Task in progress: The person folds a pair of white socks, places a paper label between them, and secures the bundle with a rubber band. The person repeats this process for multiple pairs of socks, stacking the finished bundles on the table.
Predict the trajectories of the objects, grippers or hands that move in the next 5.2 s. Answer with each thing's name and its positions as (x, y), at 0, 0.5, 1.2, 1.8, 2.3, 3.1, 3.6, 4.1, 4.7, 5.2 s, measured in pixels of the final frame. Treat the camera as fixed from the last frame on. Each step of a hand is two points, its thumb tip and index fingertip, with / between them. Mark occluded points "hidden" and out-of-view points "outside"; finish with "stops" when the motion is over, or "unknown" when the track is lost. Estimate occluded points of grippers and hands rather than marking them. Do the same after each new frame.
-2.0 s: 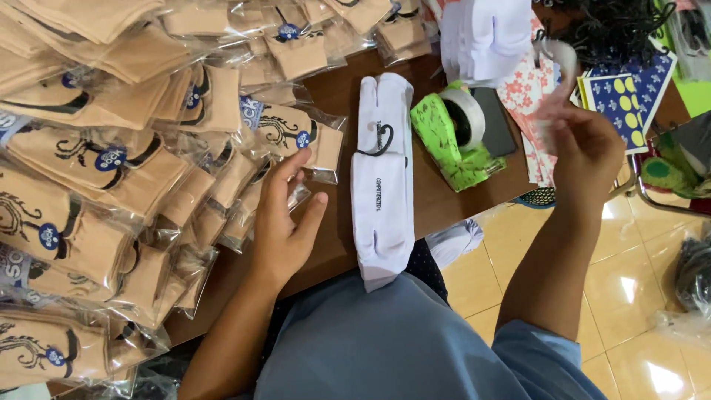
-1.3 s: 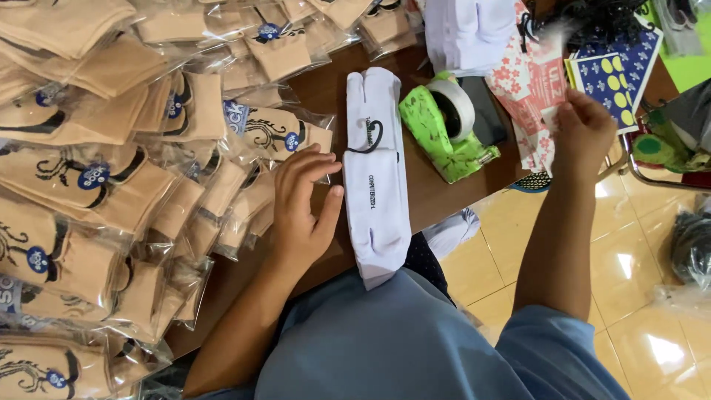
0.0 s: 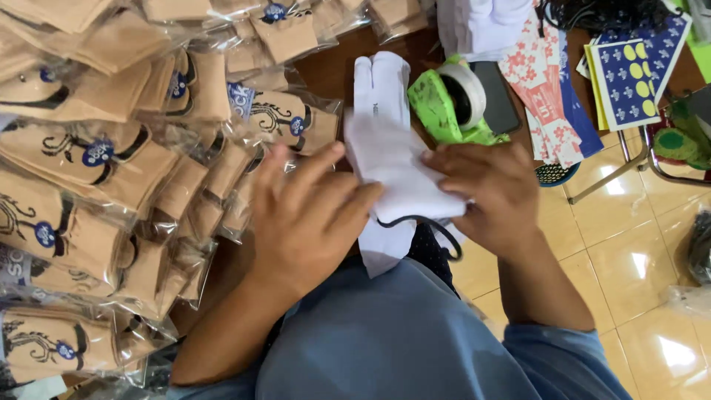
white split-toe sock pair: (398, 172) (375, 177) (378, 177) (373, 178) (477, 209) (550, 8) stops
white split-toe sock pair: (381, 83) (381, 83) (381, 83) (381, 83) (381, 83) (381, 154) (383, 154) (380, 170) (384, 193) (382, 186)
pink floral paper label: (380, 186) (383, 200) (395, 202) (388, 205) (468, 195) outside stops
black plastic hook: (428, 228) (394, 240) (399, 238) (396, 238) hidden hidden hidden hidden hidden hidden
left hand: (386, 193)/(376, 184) (358, 229)/(370, 218) (374, 203)/(383, 190) (375, 204)/(378, 193) (383, 211)/(396, 170) (416, 243)/(416, 196) (417, 242)/(415, 199) (329, 132)/(395, 156) (387, 170)/(380, 162) (377, 178)/(376, 160)
right hand: (429, 204)/(443, 187) (389, 215)/(385, 203) (486, 135)/(488, 136) (399, 199)/(382, 184) (504, 157)/(498, 146) (392, 75)/(362, 60) (391, 65)/(388, 52) (410, 113)/(400, 99) (399, 232)/(384, 225) (609, 35)/(599, 21)

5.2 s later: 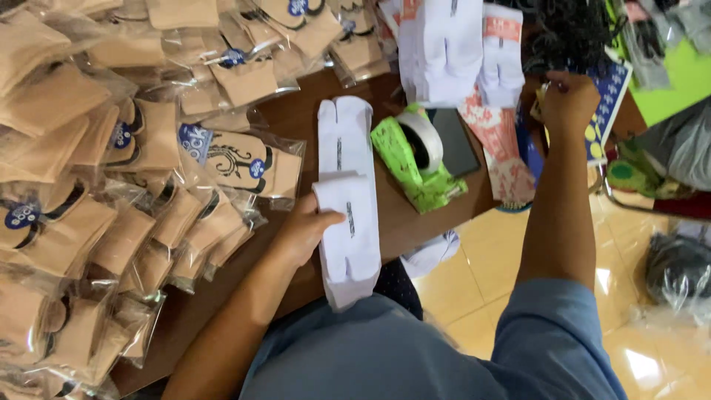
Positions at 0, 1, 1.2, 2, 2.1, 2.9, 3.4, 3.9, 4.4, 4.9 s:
white split-toe sock pair: (348, 228) (351, 233) (354, 240) (346, 244) (346, 244) (346, 244) (346, 244) (349, 239) (353, 222) (342, 224)
pink floral paper label: hidden hidden hidden hidden hidden (471, 151) (376, 227) (343, 204) (348, 222) (398, 231)
black plastic hook: hidden (361, 156) (285, 182) (343, 173) (343, 173) (343, 173) (343, 173) (343, 173) (349, 227) (356, 288)
left hand: (342, 219)/(343, 200) (349, 239)/(320, 213) (349, 247)/(352, 206) (354, 236)/(352, 192) (382, 254)/(367, 199) (361, 255)/(367, 224) (365, 246)/(363, 250) (317, 210)/(312, 176) (321, 222)/(322, 202) (334, 265)/(336, 267)
right hand: (557, 87)/(548, 73) (376, 136)/(373, 118) (290, 186)/(285, 172) (498, 159)/(519, 149) (503, 155)/(517, 153) (468, 189)/(495, 174) (363, 299)/(364, 309) (369, 201)/(361, 180) (383, 237)/(385, 211) (406, 239)/(428, 212)

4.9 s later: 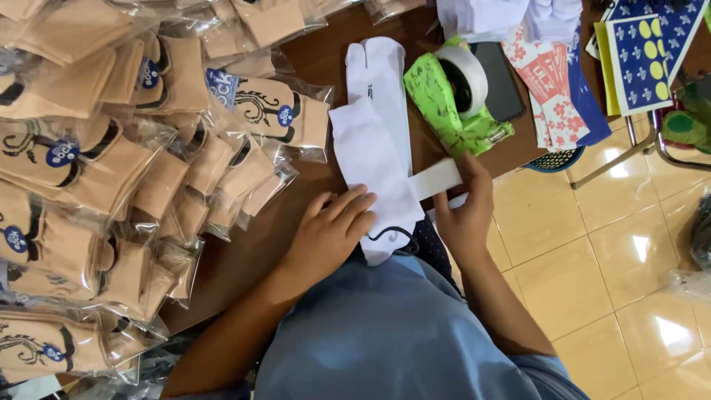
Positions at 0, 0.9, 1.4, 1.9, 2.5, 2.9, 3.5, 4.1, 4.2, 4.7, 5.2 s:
white split-toe sock pair: (374, 169) (370, 173) (371, 169) (637, 29) outside stops
white split-toe sock pair: (375, 73) (375, 73) (375, 73) (375, 73) (370, 144) (359, 149) (360, 153) (361, 151) (362, 151) (374, 180) (382, 168)
pink floral paper label: (431, 181) (392, 201) (385, 204) (450, 100) outside stops
left hand: (366, 210)/(369, 212) (373, 201)/(381, 190) (375, 201)/(380, 190) (370, 210)/(376, 163) (417, 238)/(418, 191) (411, 238)/(411, 193) (412, 239)/(412, 194) (394, 216)/(403, 177) (387, 203)/(399, 169) (358, 138)/(372, 143) (369, 159)/(372, 144)
right hand: (441, 187)/(467, 157) (496, 126)/(499, 131) (397, 194)/(389, 174) (638, 43)/(643, 37) (377, 54)/(362, 42) (367, 64)/(354, 40) (354, 52)/(352, 48) (381, 43)/(379, 22) (380, 43)/(381, 25) (383, 237)/(373, 224) outside

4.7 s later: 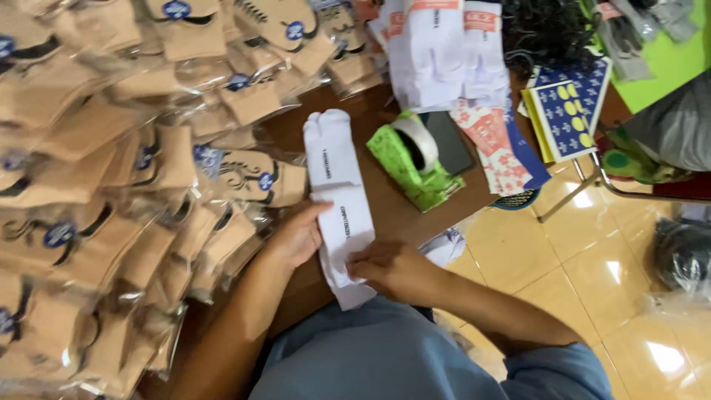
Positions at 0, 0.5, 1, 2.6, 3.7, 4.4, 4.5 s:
pink floral paper label: hidden hidden hidden hidden (483, 129) (448, 143) (357, 214)
black plastic hook: hidden hidden (532, 57) (327, 157) (331, 188) stops
left hand: (332, 194)/(345, 197) (343, 212)/(346, 197) (342, 212)/(343, 197) (348, 234)/(339, 192) (356, 247)/(352, 208) (280, 236)/(266, 201) (264, 244)/(236, 204)
right hand: (359, 284)/(348, 273) (535, 64)/(534, 58) (523, 63)/(528, 55) (364, 147)/(367, 134) (475, 146)/(500, 129) (458, 177)/(464, 171) (381, 204)/(375, 192)

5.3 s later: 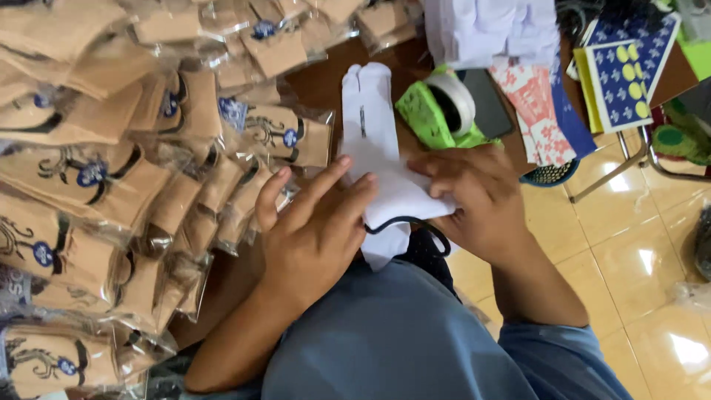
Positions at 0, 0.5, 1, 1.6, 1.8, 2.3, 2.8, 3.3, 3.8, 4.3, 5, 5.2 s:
white split-toe sock pair: (391, 183) (370, 182) (369, 191) (372, 186) (372, 191) (409, 235) (481, 5) stops
stack of white split-toe socks: (368, 102) (368, 102) (368, 102) (368, 102) (368, 102) (368, 102) (368, 102) (363, 189) (318, 283) (408, 249) (364, 188) (369, 179)
pink floral paper label: (392, 196) (395, 203) (385, 214) (390, 214) (387, 216) (412, 227) outside stops
black plastic hook: (413, 226) (385, 239) (383, 244) (385, 243) (386, 246) (437, 289) hidden hidden hidden hidden hidden hidden
left hand: (363, 203)/(369, 195) (367, 229)/(372, 222) (375, 219)/(377, 201) (374, 218)/(377, 204) (374, 220)/(376, 206) (383, 234)/(384, 191) (389, 226)/(401, 212) (346, 221)/(338, 194) (366, 255)/(338, 225) (385, 283)/(377, 247) (341, 259)/(353, 212) (345, 241)/(358, 199)
right hand: (404, 205)/(419, 189) (408, 205)/(417, 186) (393, 221)/(402, 187) (476, 179)/(481, 181) (407, 209)/(413, 208) (425, 209)/(418, 173) (540, 36)/outside (353, 117)/(341, 94) (339, 257)/(364, 255) (451, 253)/(509, 259) (529, 111)/(529, 99) (483, 147)/(513, 107)

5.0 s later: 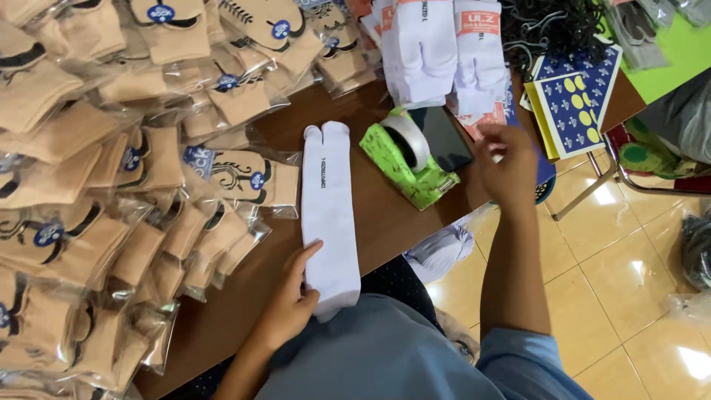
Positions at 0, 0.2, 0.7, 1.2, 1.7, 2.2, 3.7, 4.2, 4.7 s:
stack of white split-toe socks: (329, 220) (333, 211) stops
black smartphone: (443, 139) (445, 140) (439, 136) (458, 159) (461, 173) (460, 172) stops
left hand: (310, 292)/(321, 244) (313, 274)/(324, 230) (314, 271)/(324, 230) (313, 272)/(322, 230) (311, 274)/(321, 231) (312, 273)/(320, 232) (272, 296)/(279, 255) unknown
right hand: (479, 140)/(479, 129) (443, 173)/(467, 135) (434, 169)/(461, 115) (449, 215)/(491, 173) (448, 219)/(497, 174) (452, 215)/(485, 169) (495, 185)/(503, 174) unknown

